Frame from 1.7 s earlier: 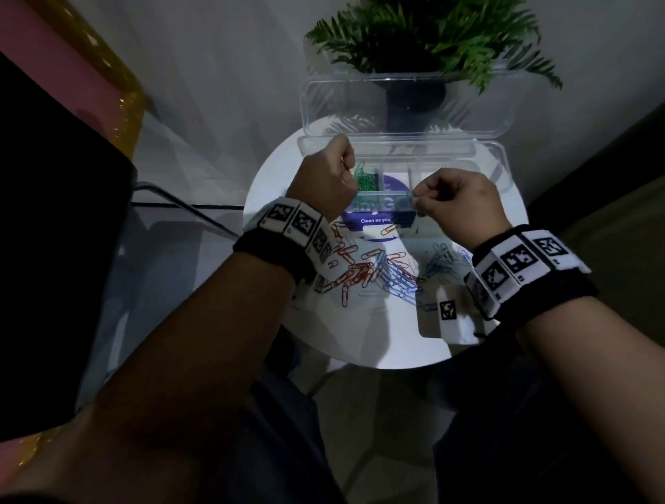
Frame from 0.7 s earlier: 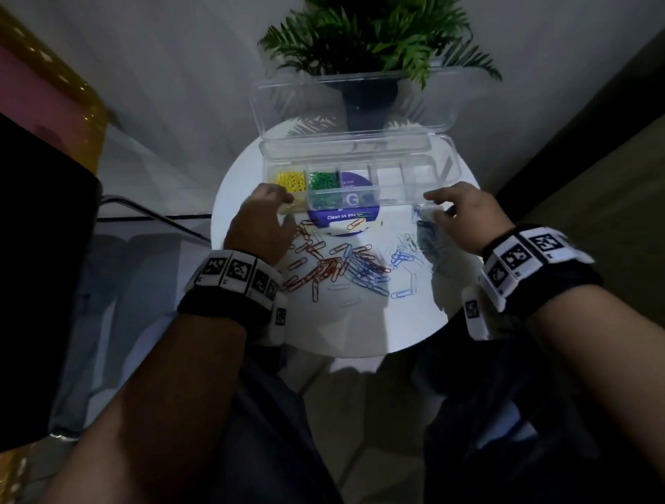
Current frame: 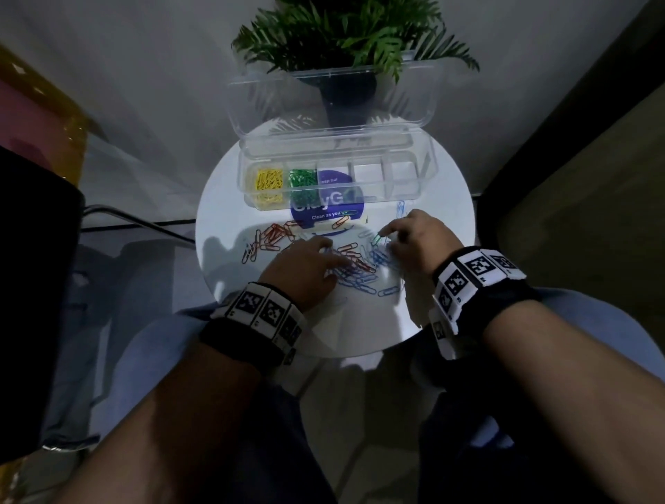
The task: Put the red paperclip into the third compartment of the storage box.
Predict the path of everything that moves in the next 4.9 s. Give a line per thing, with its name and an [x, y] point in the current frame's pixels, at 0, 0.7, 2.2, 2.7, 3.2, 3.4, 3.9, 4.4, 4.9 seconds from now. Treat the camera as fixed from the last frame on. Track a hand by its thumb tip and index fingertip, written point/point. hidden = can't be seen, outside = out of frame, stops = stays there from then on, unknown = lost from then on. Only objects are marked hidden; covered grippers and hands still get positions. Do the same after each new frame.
red paperclips: hidden hidden hidden hidden hidden hidden [277, 261] [334, 166] hidden
red paperclips: hidden hidden hidden hidden hidden hidden [312, 256] [363, 225] [333, 165]
left hand: [337, 273]/[353, 259] [306, 256]/[309, 248] [272, 257]/[278, 248] [265, 267]/[265, 254] [282, 284]/[262, 263] [277, 278]/[270, 263] [275, 264]/[274, 260] [325, 173]/[325, 170] [281, 208]/[285, 203]
right hand: [394, 241]/[381, 236] [384, 239]/[392, 237] [370, 233]/[379, 234] [317, 164]/[306, 163] [298, 279]/[290, 267] [307, 269]/[304, 266] [320, 253]/[319, 252] [368, 232]/[369, 226] [345, 162]/[338, 161]

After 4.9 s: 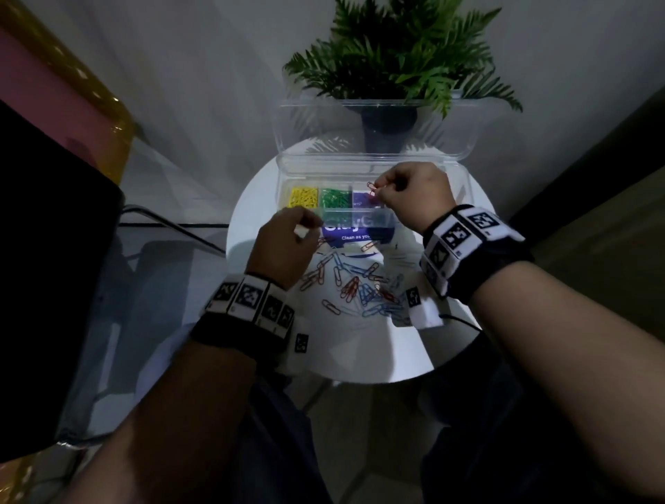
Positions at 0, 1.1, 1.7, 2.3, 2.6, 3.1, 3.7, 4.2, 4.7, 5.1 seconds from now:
green paperclip: hidden hidden hidden hidden [379, 266] [364, 271] hidden hidden hidden hidden
left hand: [317, 227]/[321, 223] [316, 274]/[323, 257] [319, 273]/[321, 266] [314, 267]/[311, 253] [317, 259]/[318, 249] [334, 270]/[337, 260] [310, 271]/[311, 261] [287, 268]/[287, 252] [275, 255]/[271, 251] [299, 274]/[293, 267]
right hand: [384, 189]/[377, 187] [378, 274]/[365, 264] [372, 276]/[375, 275] [380, 272]/[388, 276] [389, 263]/[382, 269] [398, 250]/[390, 248] [371, 260]/[371, 259] [342, 184]/[338, 182] [327, 299]/[335, 296] [334, 295]/[333, 294]

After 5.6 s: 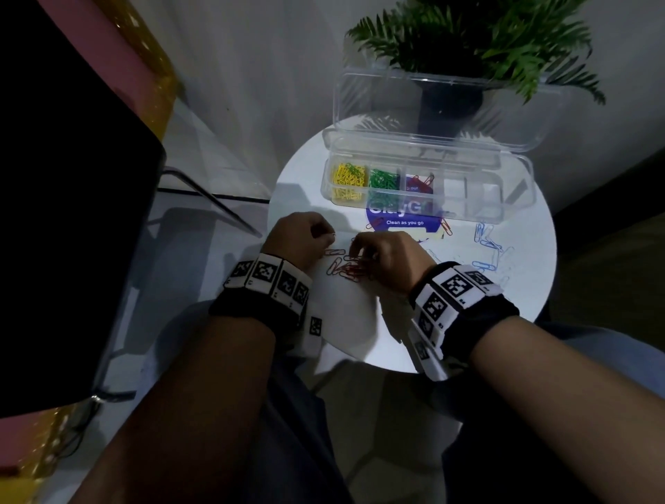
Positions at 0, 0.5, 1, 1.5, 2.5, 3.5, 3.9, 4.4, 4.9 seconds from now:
red paperclips: hidden [338, 254] [329, 238] [329, 240] [434, 172] hidden hidden hidden hidden
red paperclips: hidden [366, 251] [354, 261] [350, 269] [452, 224] hidden hidden hidden hidden
left hand: [332, 234]/[334, 233] [337, 262]/[333, 246] [320, 239]/[318, 234] [320, 239]/[318, 236] [420, 168]/[423, 170] [330, 231]/[333, 226] [339, 243]/[334, 231] [361, 251]/[364, 234] [348, 236]/[342, 238]
right hand: [366, 260]/[353, 255] [380, 246]/[367, 248] [359, 263]/[349, 252] [349, 265]/[355, 260] [453, 226]/[448, 229] [424, 170]/[423, 165] [378, 237]/[370, 227] [382, 245]/[379, 238] [384, 261]/[377, 255]

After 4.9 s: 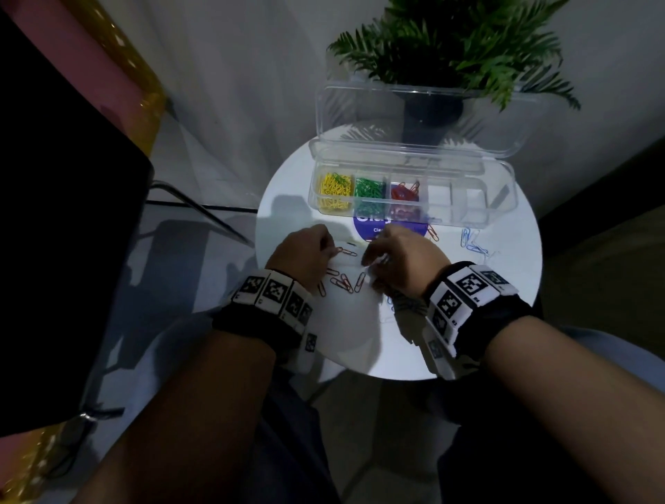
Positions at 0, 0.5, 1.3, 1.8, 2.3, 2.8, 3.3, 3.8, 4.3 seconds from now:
red paperclip: [345, 251] [326, 239] [338, 229] [406, 167] hidden hidden hidden hidden hidden
red paperclips: hidden hidden hidden [380, 256] [412, 186] hidden hidden hidden hidden
left hand: [335, 245]/[330, 247] [326, 237]/[318, 237] [335, 226]/[331, 227] [396, 165]/[400, 164] [359, 200]/[364, 194] [374, 250]/[370, 247] [365, 261]/[358, 258] [371, 233]/[377, 234] [357, 244]/[354, 244]
right hand: [371, 269]/[364, 263] [358, 276]/[359, 274] [344, 274]/[347, 275] [393, 272]/[378, 258] [415, 176]/[417, 176] [441, 188]/[443, 193] [434, 236]/[436, 238] [420, 254]/[408, 250] [391, 272]/[382, 268]

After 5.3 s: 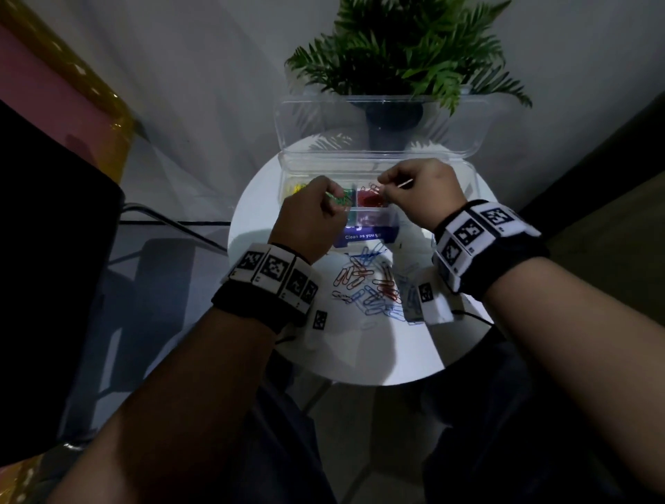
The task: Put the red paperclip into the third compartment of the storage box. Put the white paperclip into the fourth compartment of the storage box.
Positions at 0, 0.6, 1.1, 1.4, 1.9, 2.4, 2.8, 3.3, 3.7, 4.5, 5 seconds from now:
red paperclips: hidden hidden [389, 272] [391, 269] [401, 265] [392, 186] hidden hidden hidden hidden hidden
left hand: [340, 208]/[342, 198] [350, 219]/[353, 218] [338, 273]/[334, 271] [334, 267]/[335, 264] [340, 273]/[349, 274] [353, 268]/[352, 266] [354, 205]/[360, 204] [342, 197]/[342, 193] [302, 277]/[298, 266] [300, 298]/[303, 288] [300, 289]/[301, 284]
right hand: [384, 186]/[380, 181] [392, 288]/[395, 290] [391, 284]/[392, 283] [399, 269]/[400, 274] [402, 275]/[403, 270] [393, 191]/[389, 185] [405, 198]/[399, 193] [393, 230]/[387, 228] [367, 279]/[358, 269] [360, 284]/[344, 268] [359, 276]/[362, 270]

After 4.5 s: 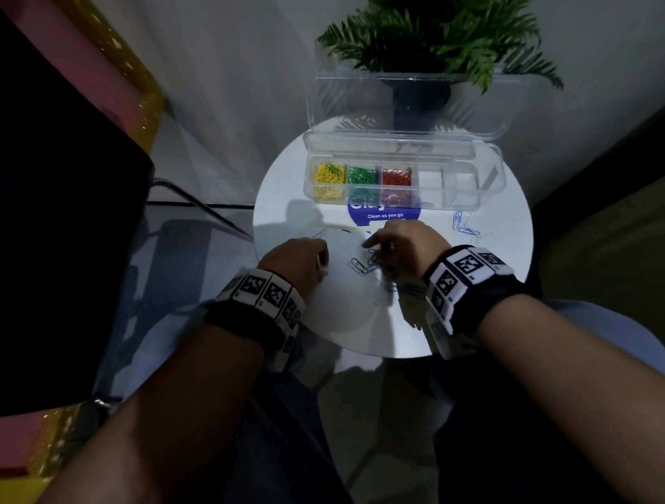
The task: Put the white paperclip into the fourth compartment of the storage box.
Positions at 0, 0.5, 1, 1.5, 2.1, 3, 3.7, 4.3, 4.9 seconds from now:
red paperclip: [357, 265] [357, 265] [357, 265] [357, 265] [357, 265] [359, 266] [338, 262] [343, 236] [360, 227]
left hand: [322, 273]/[325, 264] [323, 264]/[323, 260] [315, 257]/[316, 254] [340, 233]/[339, 231] [396, 171]/[394, 169] [354, 261]/[362, 257] [332, 258]/[343, 250] [343, 239]/[343, 236] [352, 231]/[352, 228]
right hand: [382, 260]/[366, 245] [381, 254]/[383, 249] [403, 198]/[404, 201] [400, 171]/[403, 165] [412, 254]/[407, 253] [414, 266]/[413, 265] [405, 258]/[393, 253] [406, 251]/[404, 251] [402, 257]/[404, 257]

